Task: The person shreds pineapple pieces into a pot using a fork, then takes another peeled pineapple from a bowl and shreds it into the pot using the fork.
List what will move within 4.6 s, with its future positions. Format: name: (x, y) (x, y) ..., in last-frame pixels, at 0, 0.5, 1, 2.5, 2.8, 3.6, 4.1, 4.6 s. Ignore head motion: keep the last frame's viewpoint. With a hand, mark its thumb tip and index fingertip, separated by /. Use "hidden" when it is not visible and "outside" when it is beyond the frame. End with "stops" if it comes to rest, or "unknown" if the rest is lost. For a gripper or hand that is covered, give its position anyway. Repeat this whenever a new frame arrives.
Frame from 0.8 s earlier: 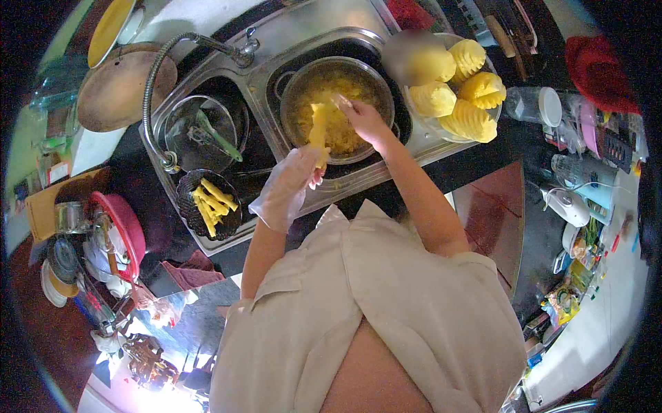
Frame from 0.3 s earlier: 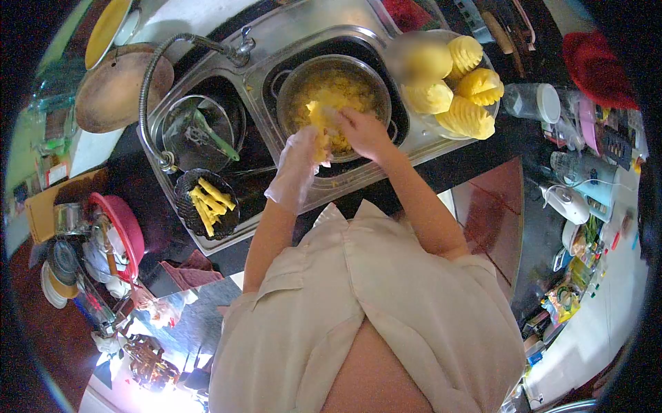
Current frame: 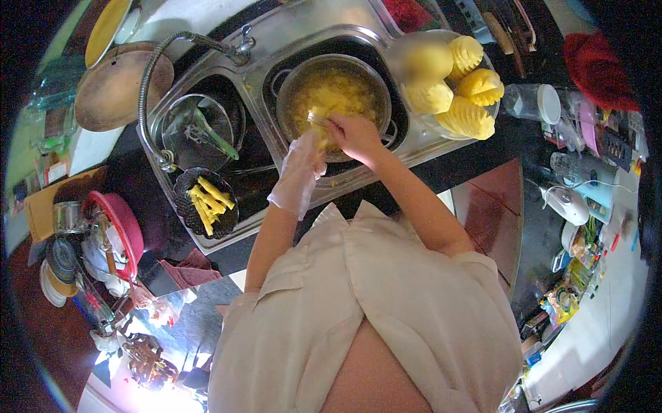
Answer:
metal fork: (328, 123) (348, 126) (337, 114) (336, 105) (323, 123) (333, 121) (357, 111) (327, 121)
left hand: (319, 136)/(323, 146) (317, 146)/(316, 152) (309, 141)/(321, 144) (311, 139)/(319, 142) (311, 155)/(313, 148) (323, 155)/(316, 152) (317, 131)/(325, 133) (322, 137)/(323, 142)
right hand: (327, 127)/(330, 123) (322, 127)/(322, 123) (329, 112)/(332, 113) (336, 109)/(340, 108) (321, 128)/(323, 126) (325, 128)/(329, 126) (354, 113)/(353, 118) (327, 123)/(327, 119)

